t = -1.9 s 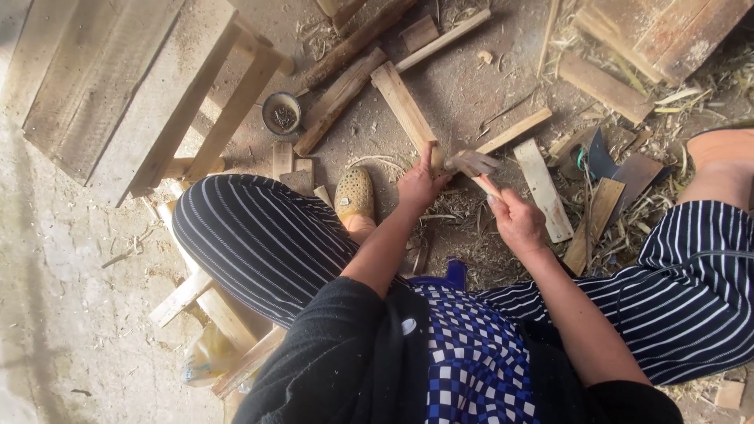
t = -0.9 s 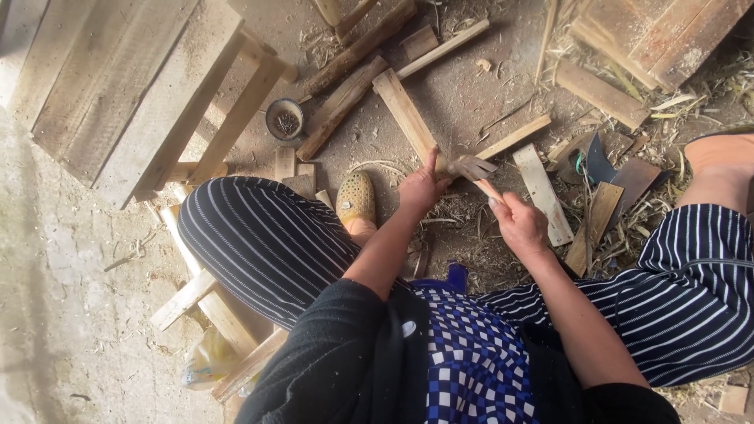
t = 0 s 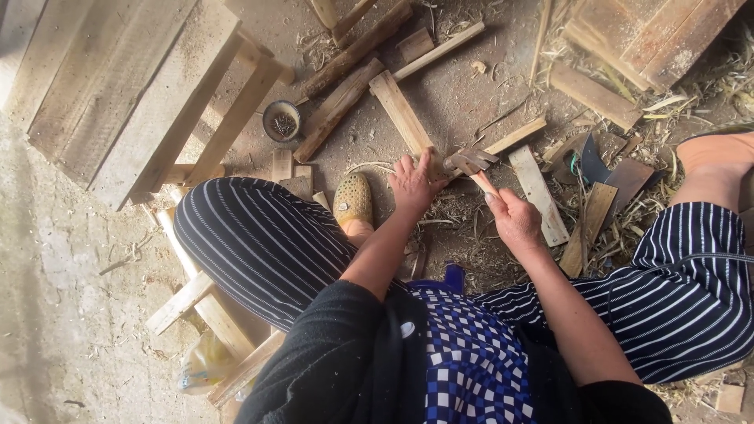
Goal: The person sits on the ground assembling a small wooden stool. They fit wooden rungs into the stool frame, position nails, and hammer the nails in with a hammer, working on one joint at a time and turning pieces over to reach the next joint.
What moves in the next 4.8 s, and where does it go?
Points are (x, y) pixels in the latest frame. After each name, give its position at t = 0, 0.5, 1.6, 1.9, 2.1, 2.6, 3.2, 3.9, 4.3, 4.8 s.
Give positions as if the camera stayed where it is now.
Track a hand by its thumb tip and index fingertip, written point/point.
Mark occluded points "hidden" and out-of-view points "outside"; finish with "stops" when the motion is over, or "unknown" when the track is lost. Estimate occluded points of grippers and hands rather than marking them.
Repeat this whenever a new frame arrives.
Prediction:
claw hammer: (484, 184) (484, 169) (485, 156) (488, 160) (484, 179) (481, 184) (482, 178) (553, 158) (569, 173) (561, 177)
left hand: (445, 183)/(429, 147) (443, 186)/(428, 147) (442, 189)/(429, 148) (442, 186)/(429, 145) (441, 185)/(428, 145) (440, 183)/(427, 145) (440, 186)/(427, 144) (436, 194)/(428, 149) stops
right hand: (490, 197)/(494, 205) (490, 175)/(490, 194) (493, 158)/(498, 175) (503, 172)/(504, 185) (498, 189)/(503, 198) (493, 196)/(501, 198) (493, 190)/(499, 191) (545, 162)/(540, 170) (562, 168)/(555, 181) (535, 187)/(542, 192)

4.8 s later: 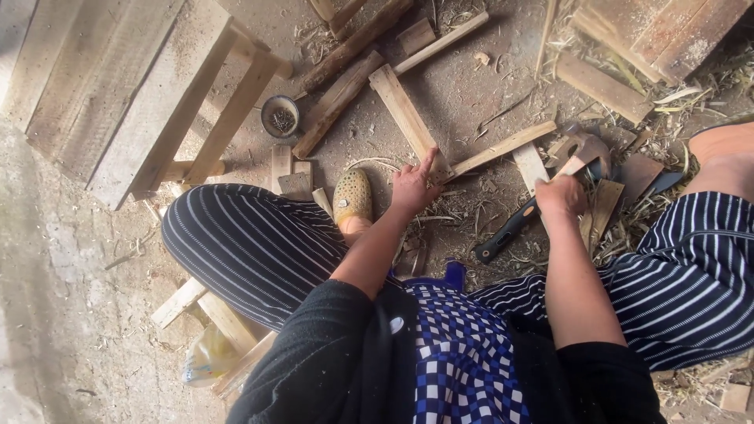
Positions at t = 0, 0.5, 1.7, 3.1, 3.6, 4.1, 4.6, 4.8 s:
claw hammer: (567, 172) (560, 180) (565, 174) (481, 169) (480, 176) (484, 173) (483, 165) (480, 176)
left hand: (437, 190)/(433, 148) (439, 190)/(433, 147) (450, 185)/(439, 144) (441, 188)/(439, 144) (441, 189)/(439, 144) (441, 175)/(422, 161) (435, 172)/(430, 163) (434, 172)/(429, 163)
right hand: (540, 182)/(547, 187) (457, 193)/(450, 170) (536, 191)/(546, 187) (494, 180)/(495, 178) (494, 187)/(496, 188) (496, 185)/(498, 187) (492, 176)/(494, 169) (494, 186)/(494, 184)

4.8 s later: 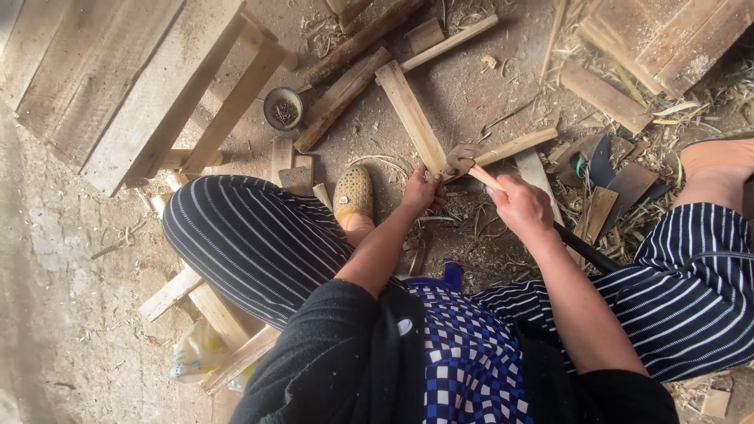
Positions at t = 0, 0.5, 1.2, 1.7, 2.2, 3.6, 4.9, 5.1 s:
claw hammer: (485, 178) (491, 170) (496, 155) (473, 161) (460, 167) (478, 174) (509, 155) (508, 162)
left hand: (436, 173)/(430, 163) (439, 177)/(437, 172) (443, 176)/(441, 175) (438, 171)/(439, 174) (437, 170)/(438, 172) (434, 163)/(437, 171) (430, 164)/(430, 163) (432, 168)/(433, 170)
right hand: (497, 188)/(497, 186) (497, 180)/(499, 191) (493, 178)/(498, 164) (491, 182)/(486, 166) (479, 188)/(476, 178) (489, 194)/(483, 177) (495, 167)/(495, 157) (500, 178)/(500, 175)

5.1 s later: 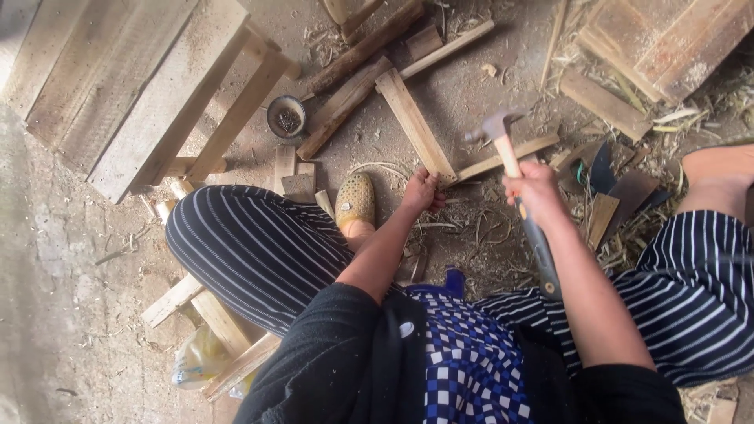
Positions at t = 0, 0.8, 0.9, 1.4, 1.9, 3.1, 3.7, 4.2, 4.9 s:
claw hammer: (511, 165) (495, 181) (492, 184) (495, 193) (495, 196) (565, 177) (555, 186) (558, 198) (558, 198)
narrow wooden stool leg: (497, 160) (497, 160) (497, 160) (497, 160) (497, 160) (497, 160) (497, 160) (511, 154) (509, 139)
left hand: (436, 172)/(436, 173) (442, 177)/(435, 179) (442, 178)/(435, 180) (441, 179)/(433, 181) (440, 179)/(433, 180) (439, 177)/(433, 178) (439, 177)/(433, 178) (441, 182)/(435, 183) (444, 185)/(437, 185)
right hand: (504, 180)/(503, 178) (500, 197)/(502, 200) (497, 198)/(500, 201) (502, 206)/(503, 206) (500, 208)/(505, 210) (566, 182)/(554, 190) (534, 192)/(540, 196) (469, 175)/(475, 162) (460, 178)/(461, 165)

